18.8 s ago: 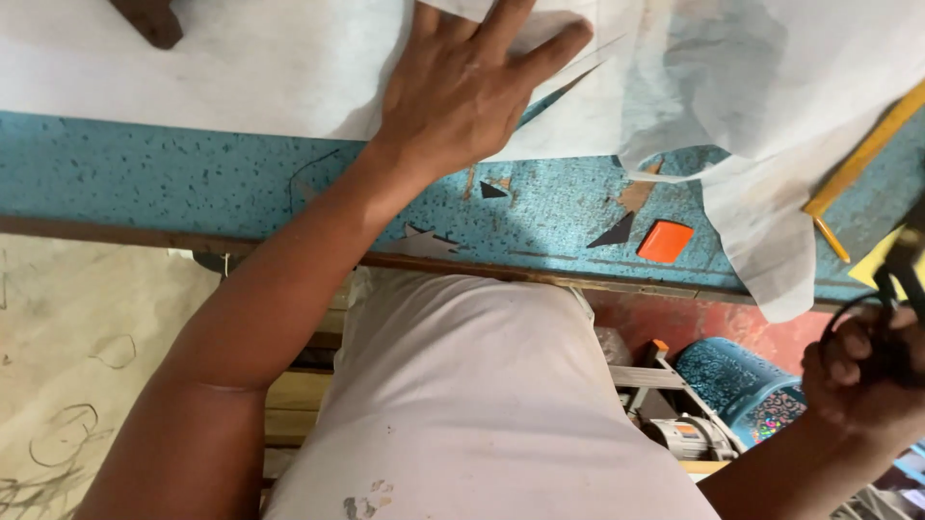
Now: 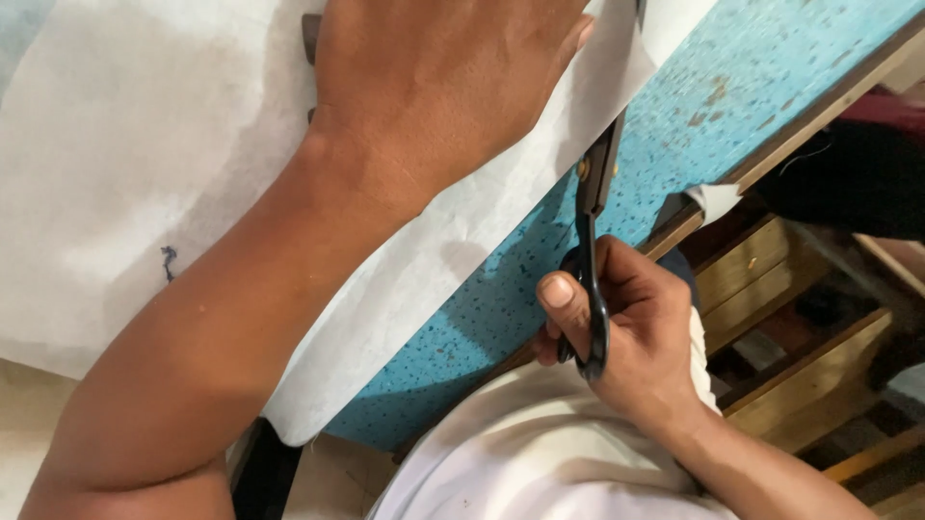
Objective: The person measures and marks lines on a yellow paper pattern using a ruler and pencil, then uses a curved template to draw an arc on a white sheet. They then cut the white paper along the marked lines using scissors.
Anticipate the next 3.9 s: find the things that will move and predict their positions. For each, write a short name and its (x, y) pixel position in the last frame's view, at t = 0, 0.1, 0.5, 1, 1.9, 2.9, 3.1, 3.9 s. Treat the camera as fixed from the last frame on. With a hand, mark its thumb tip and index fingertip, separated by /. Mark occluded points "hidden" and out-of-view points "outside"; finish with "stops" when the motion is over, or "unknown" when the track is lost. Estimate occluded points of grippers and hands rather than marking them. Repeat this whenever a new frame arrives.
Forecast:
black-handled scissors: (593, 195) (594, 191) (583, 175) (601, 147) outside outside outside hidden
brown notched metal weight: (312, 51) (312, 51) (312, 51) (312, 51) (312, 51) (312, 51) (312, 51) (524, 172)
large white paper sheet: hidden (249, 119) (232, 87) (238, 36) hidden hidden hidden hidden
right hand: (544, 282)/(578, 313) (543, 278)/(571, 307) (531, 264)/(559, 301) (531, 245)/(555, 288) (890, 256)/(846, 248) outside outside outside

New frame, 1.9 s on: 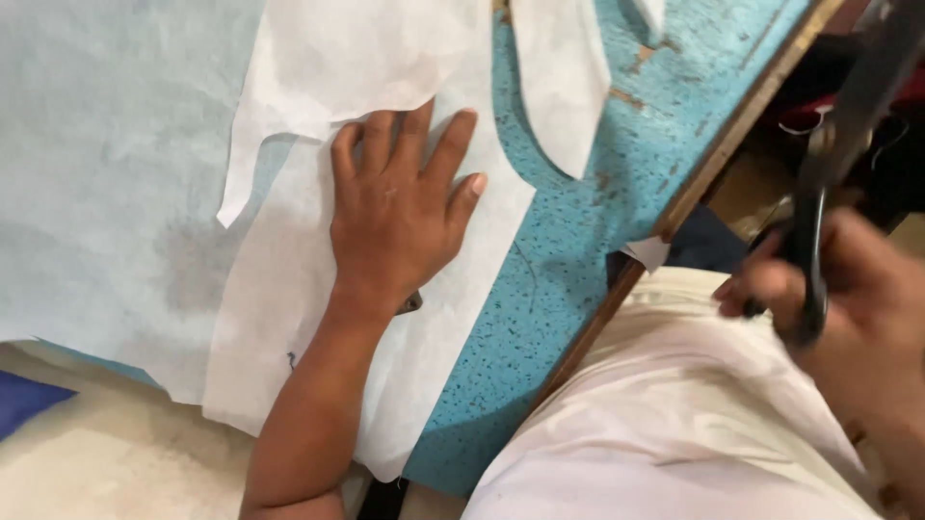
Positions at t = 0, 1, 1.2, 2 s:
black-handled scissors: (827, 166) outside outside outside
brown notched metal weight: (410, 302) (410, 302) (410, 302) (466, 276)
large white paper sheet: (347, 101) outside outside outside
left hand: (478, 171)/(464, 120) (664, 66)/(589, 35) (548, 189)/(484, 161) (497, 308)/(446, 291)
right hand: (748, 276)/(750, 270) outside outside (714, 95)/(697, 62)

